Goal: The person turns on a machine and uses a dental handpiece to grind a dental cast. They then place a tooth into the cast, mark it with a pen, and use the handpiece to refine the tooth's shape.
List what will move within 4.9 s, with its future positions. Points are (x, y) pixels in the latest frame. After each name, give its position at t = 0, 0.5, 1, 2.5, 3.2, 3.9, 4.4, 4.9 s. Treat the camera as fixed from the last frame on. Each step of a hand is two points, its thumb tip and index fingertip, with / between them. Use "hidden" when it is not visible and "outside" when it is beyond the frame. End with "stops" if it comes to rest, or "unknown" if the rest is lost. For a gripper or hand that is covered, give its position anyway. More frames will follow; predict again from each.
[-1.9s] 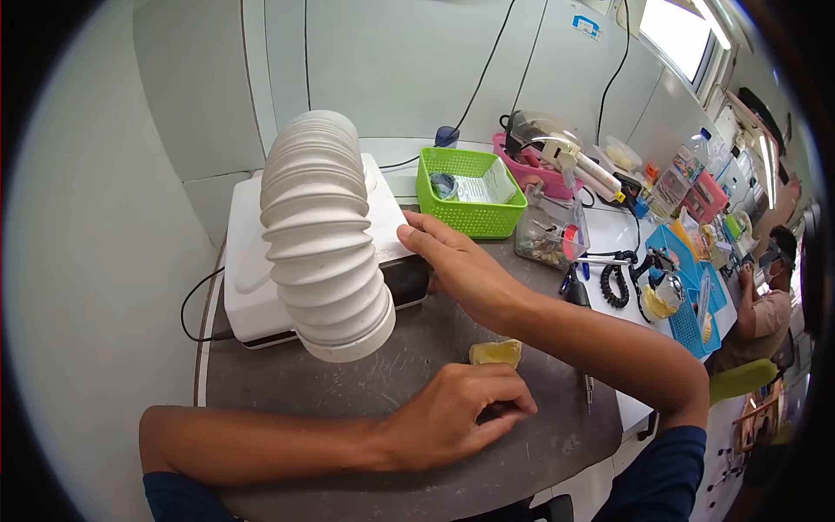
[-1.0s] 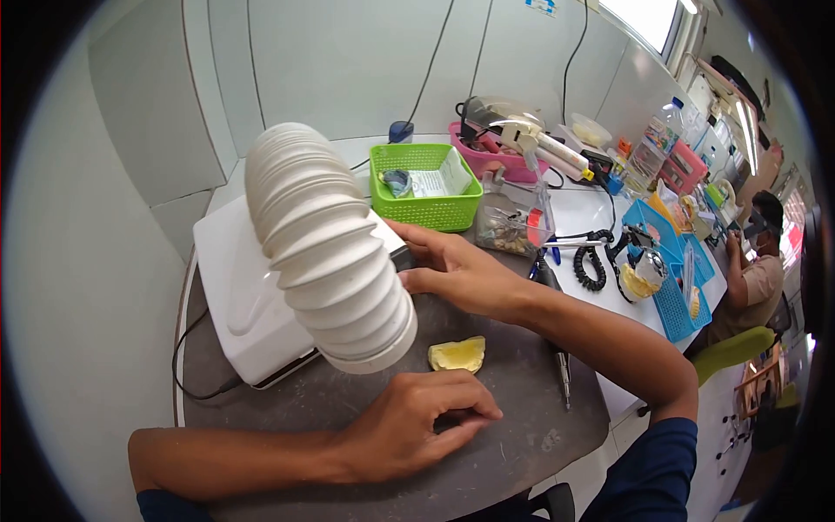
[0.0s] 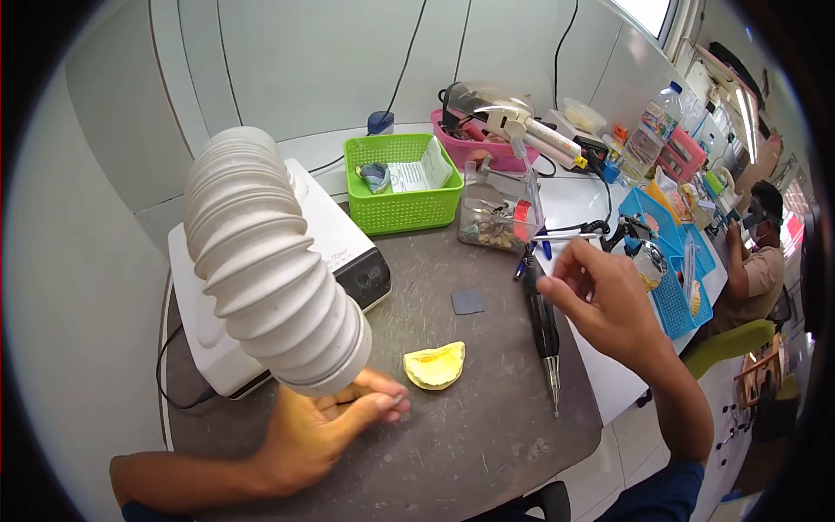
black dental handpiece: (544, 326) (547, 324) (570, 289) (452, 370) (462, 360) (491, 385) stops
left hand: (386, 400)/(391, 394) (343, 379)/(370, 340) (385, 371)/(379, 364) (375, 389)/(362, 360) (370, 379)/(376, 361) (374, 399)/(358, 367) (381, 401)/(352, 353) (381, 403)/(352, 355)
right hand: (541, 287)/(566, 283) (538, 342)/(577, 349) (563, 305)/(569, 317) (391, 371)/(401, 344) (400, 385)/(404, 331) (416, 388)/(420, 350) (413, 396)/(408, 356) (415, 398)/(409, 355)

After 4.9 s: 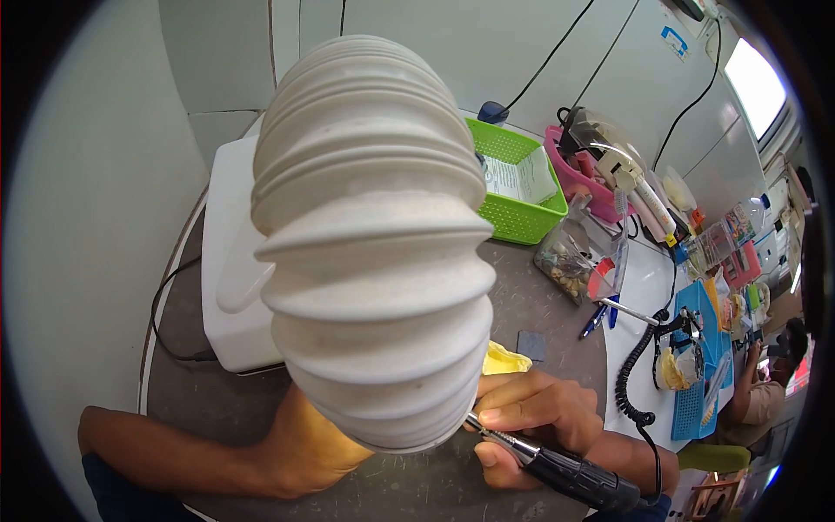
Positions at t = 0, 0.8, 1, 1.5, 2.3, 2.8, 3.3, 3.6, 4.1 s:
left hand: (414, 434)/(397, 368) (416, 435)/(400, 376) (416, 437)/(401, 379) (411, 433)/(399, 393) (414, 438)/(402, 398) (415, 410)/(418, 409) (428, 414)/(430, 410) (426, 411)/(427, 411) (430, 413)/(431, 405)

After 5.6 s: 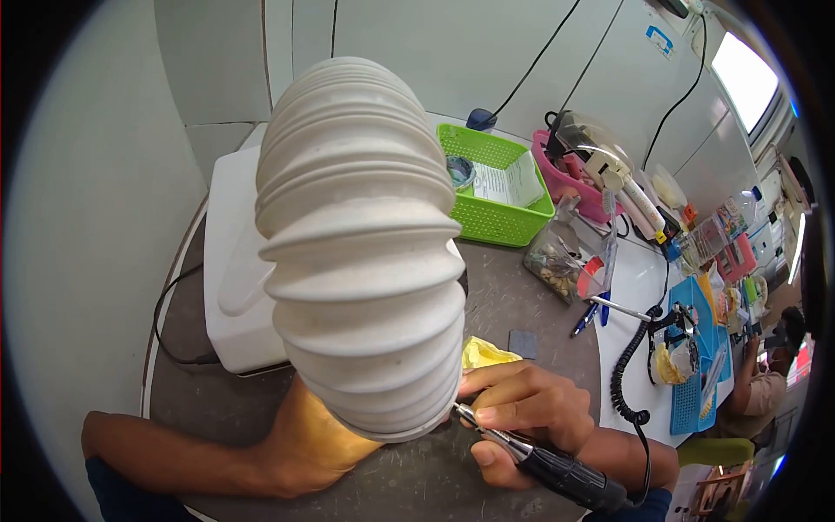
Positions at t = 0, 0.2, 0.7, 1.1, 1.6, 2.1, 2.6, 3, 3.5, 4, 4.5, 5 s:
black dental handpiece: (540, 463) (539, 464) (538, 464) (540, 461) (537, 439) (532, 436) (531, 439) (520, 442) (535, 461) (521, 483) (524, 480) (523, 469)
left hand: (413, 410)/(419, 389) (413, 408)/(418, 391) (429, 432)/(421, 394) (412, 409)/(419, 400) (438, 424)/(433, 391) (437, 428)/(433, 396) (433, 422)/(428, 399) (431, 413)/(430, 395) (433, 429)/(432, 388) (433, 425)/(423, 378) (418, 410)/(426, 369) (423, 426)/(427, 389)
right hand: (464, 446)/(484, 410) (461, 446)/(482, 411) (455, 450)/(478, 415) (454, 452)/(478, 412) (455, 415)/(476, 391) (455, 412)/(469, 391) (449, 414)/(474, 396) (446, 413)/(461, 395) (467, 433)/(476, 394) (442, 460)/(481, 436) (443, 459)/(483, 428) (443, 439)/(483, 410)

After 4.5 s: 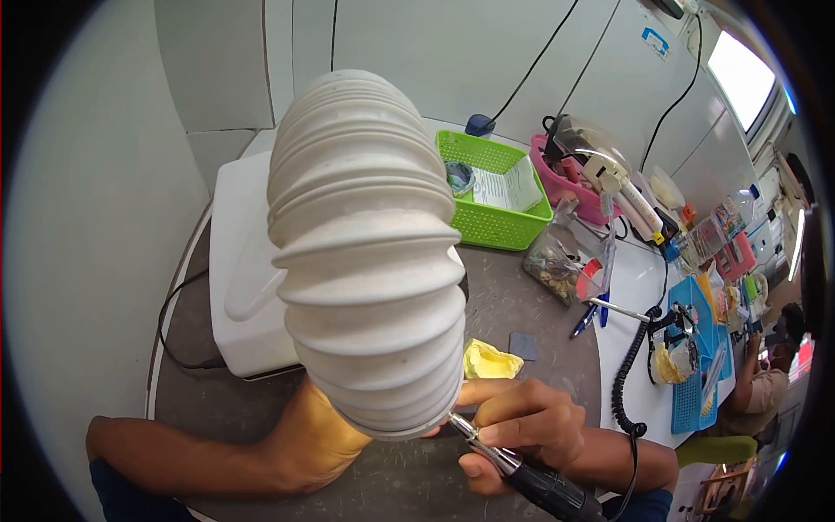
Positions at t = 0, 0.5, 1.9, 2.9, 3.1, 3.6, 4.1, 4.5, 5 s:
left hand: (421, 412)/(428, 371) (426, 427)/(430, 391) stops
right hand: (446, 459)/(485, 427) (446, 439)/(484, 410) (445, 448)/(479, 418) (445, 445)/(478, 417) (446, 445)/(478, 416) (447, 442)/(471, 414) (446, 441)/(472, 415) (447, 442)/(475, 416) (447, 443)/(481, 414)

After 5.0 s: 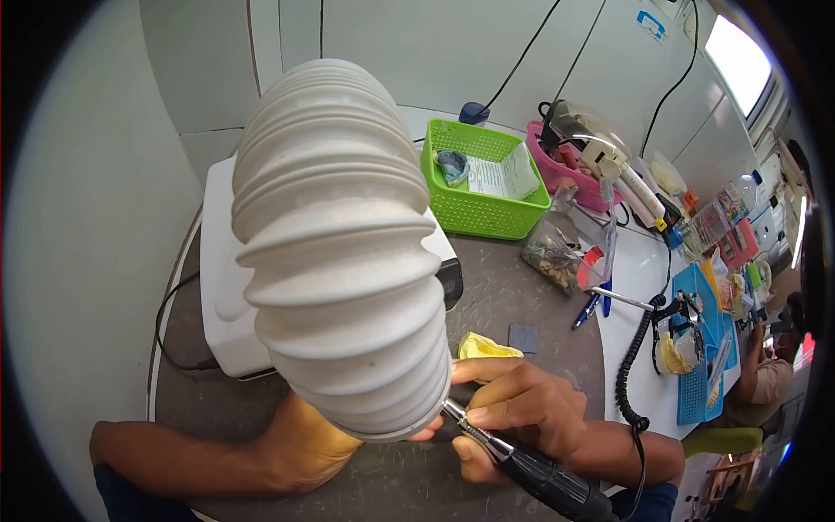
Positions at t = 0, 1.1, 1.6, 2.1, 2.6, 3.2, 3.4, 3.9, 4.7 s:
black dental handpiece: (519, 463) (518, 465) (515, 464) (516, 463) (517, 464) (521, 464) (553, 425) (664, 372) (562, 361)
left hand: (409, 405)/(426, 382) (408, 403)/(426, 388) (411, 405)/(424, 391) (408, 400)/(426, 386) (408, 406)/(426, 386) (411, 409)/(425, 383) (415, 402)/(429, 381) (423, 398)/(435, 387) (431, 413)/(441, 403)
right hand: (443, 442)/(476, 412) (441, 445)/(475, 418) (440, 443)/(472, 417) (443, 439)/(470, 413) (443, 444)/(477, 418) (448, 441)/(477, 412) (483, 408)/(519, 374) (638, 382)/(638, 398) (565, 395)/(585, 370)

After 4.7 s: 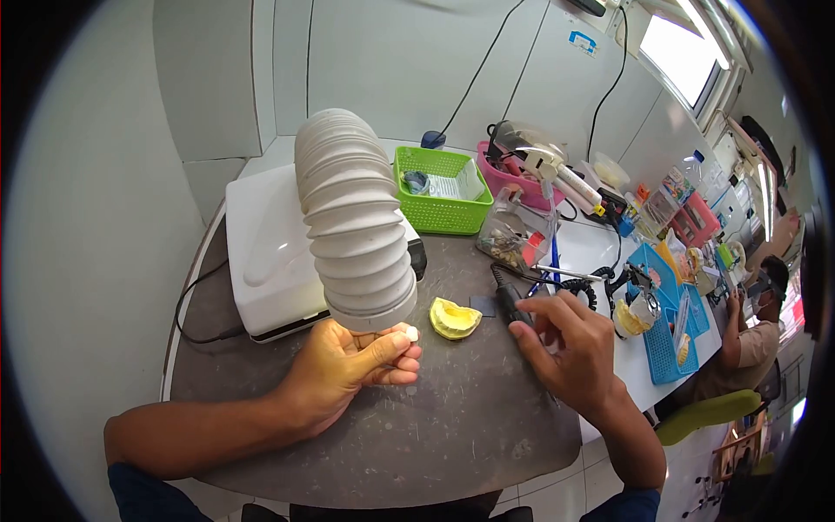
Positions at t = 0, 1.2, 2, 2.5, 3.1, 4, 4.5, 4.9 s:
black dental handpiece: (517, 320) (512, 302) stops
yellow dental cast: (454, 318) (454, 318) (460, 333) (459, 338) (458, 339) (457, 337) (461, 340) (467, 337)
small white artificial tooth: (412, 333) (478, 350) (496, 316) (470, 326) stops
left hand: (407, 336)/(415, 337) (468, 492)/(472, 487) (450, 351)/(467, 301) (454, 361)/(467, 302) (453, 362)/(466, 303) (451, 355)/(460, 304) (451, 352)/(462, 320) (460, 342)/(460, 321)
right hand: (514, 330)/(527, 309) (492, 359)/(482, 349) (509, 320)/(502, 307) (484, 328)/(477, 316) (483, 333)/(474, 320) (480, 347)/(479, 317) (477, 353)/(484, 322) (480, 353)/(483, 316)

